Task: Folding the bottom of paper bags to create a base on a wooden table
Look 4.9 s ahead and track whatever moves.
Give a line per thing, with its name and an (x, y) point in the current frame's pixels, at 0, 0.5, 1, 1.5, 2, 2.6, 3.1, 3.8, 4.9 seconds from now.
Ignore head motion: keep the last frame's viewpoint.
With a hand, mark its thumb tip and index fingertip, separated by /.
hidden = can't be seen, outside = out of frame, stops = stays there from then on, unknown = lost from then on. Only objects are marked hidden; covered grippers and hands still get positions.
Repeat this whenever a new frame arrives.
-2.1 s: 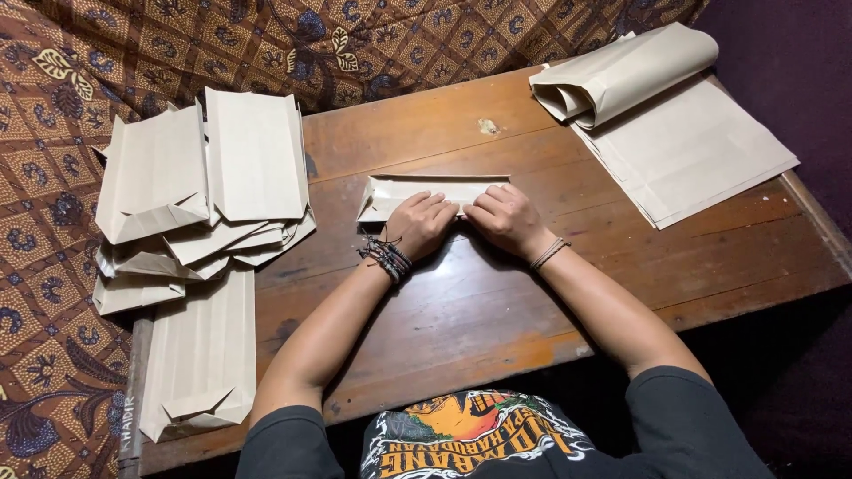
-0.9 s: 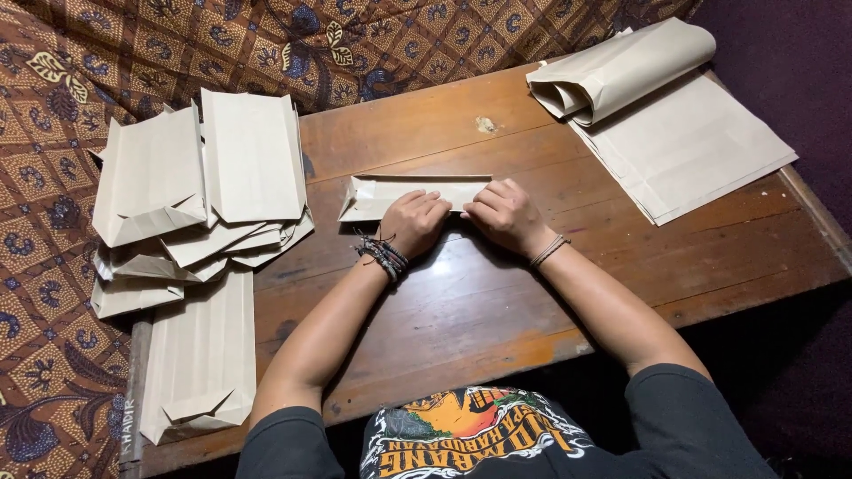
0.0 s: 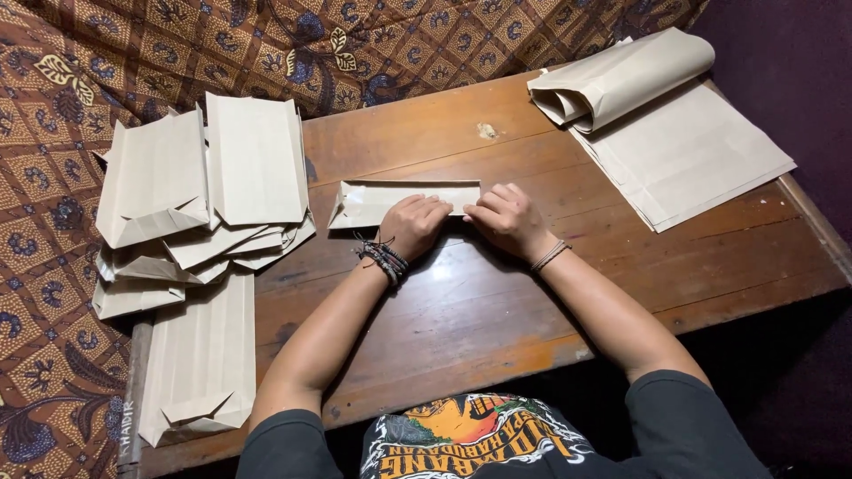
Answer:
brown paper bag: (406, 202) (406, 203) (426, 202) (455, 188) (473, 183) (483, 179) stops
left hand: (449, 214)/(451, 208) (456, 217)/(458, 209) (455, 217)/(451, 206) (444, 208)/(445, 198) (441, 208)/(443, 197) (445, 209)/(444, 194) (443, 205)/(444, 197) (438, 214)/(447, 175) (448, 239)/(465, 213)
right hand: (466, 211)/(468, 210) (463, 212)/(462, 210) (467, 209)/(468, 209) (481, 198)/(482, 199) (489, 194)/(490, 195) (496, 190)/(493, 190) (500, 187)/(496, 185) (504, 185)/(493, 182) (505, 200)/(491, 194)

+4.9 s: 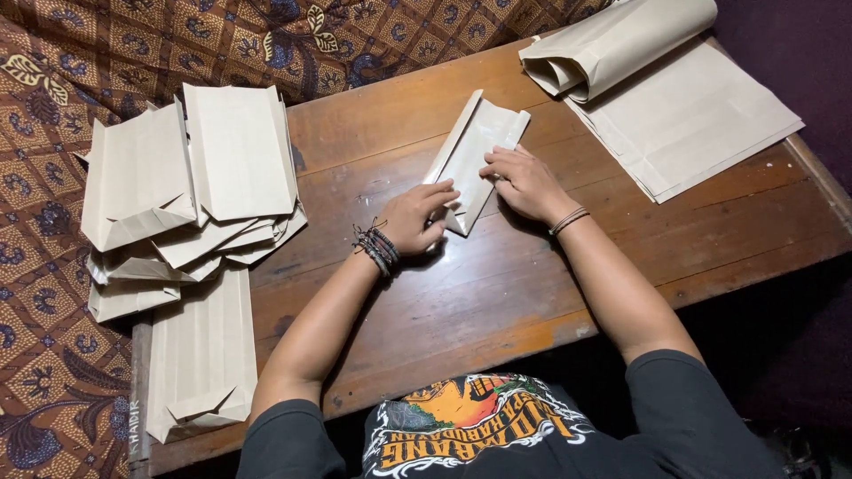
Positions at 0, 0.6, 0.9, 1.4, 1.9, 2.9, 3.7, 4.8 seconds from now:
brown paper bag: (475, 160) (460, 166) (460, 166) (459, 167) (458, 170) (455, 99) (465, 117) (451, 128)
left hand: (441, 224)/(457, 196) (456, 209)/(457, 177) (451, 179)/(449, 143) (463, 166)/(450, 130) (454, 157)/(429, 125) (421, 141)/(425, 123) (438, 145)/(441, 150) (422, 141)/(419, 132)
right hand: (498, 180)/(484, 175) (481, 187)/(476, 159) (484, 186)/(476, 160) (484, 187)/(474, 160) (496, 177)/(489, 157) (495, 156)/(492, 141) (504, 145)/(508, 157) (487, 160)/(488, 160)

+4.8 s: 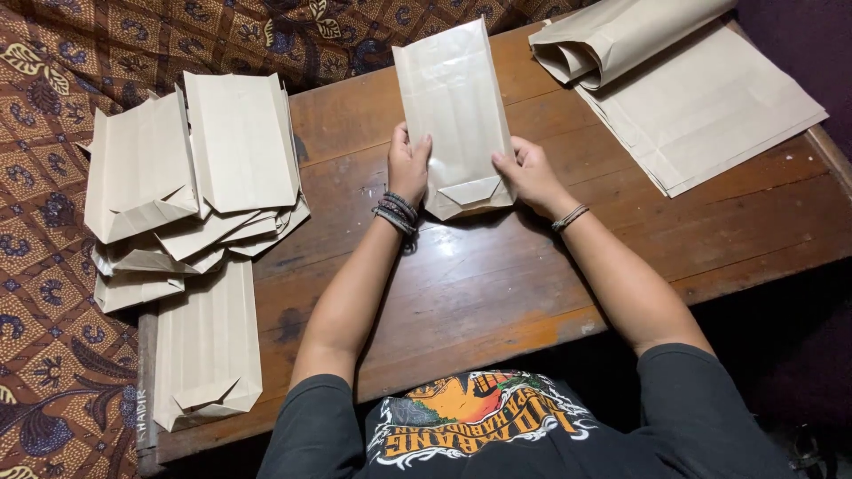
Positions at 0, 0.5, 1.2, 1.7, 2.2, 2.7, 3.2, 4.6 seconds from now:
brown paper bag: (455, 120) (473, 72) (469, 83) (467, 82) (483, 51) (425, 155) (425, 165) (435, 181)
left hand: (425, 133)/(423, 123) (463, 159)/(457, 160) (469, 154)/(459, 157) (478, 165)/(468, 167) (448, 146)/(440, 135) (471, 179)/(469, 167) (473, 185)/(462, 148) (445, 207)/(429, 155)
right hand: (492, 153)/(493, 153) (493, 152)/(499, 144) (474, 185)/(493, 150) (493, 152)/(505, 152) (522, 130)/(519, 146) (501, 166)/(479, 150) (481, 207)/(464, 168) (462, 185)/(466, 148)

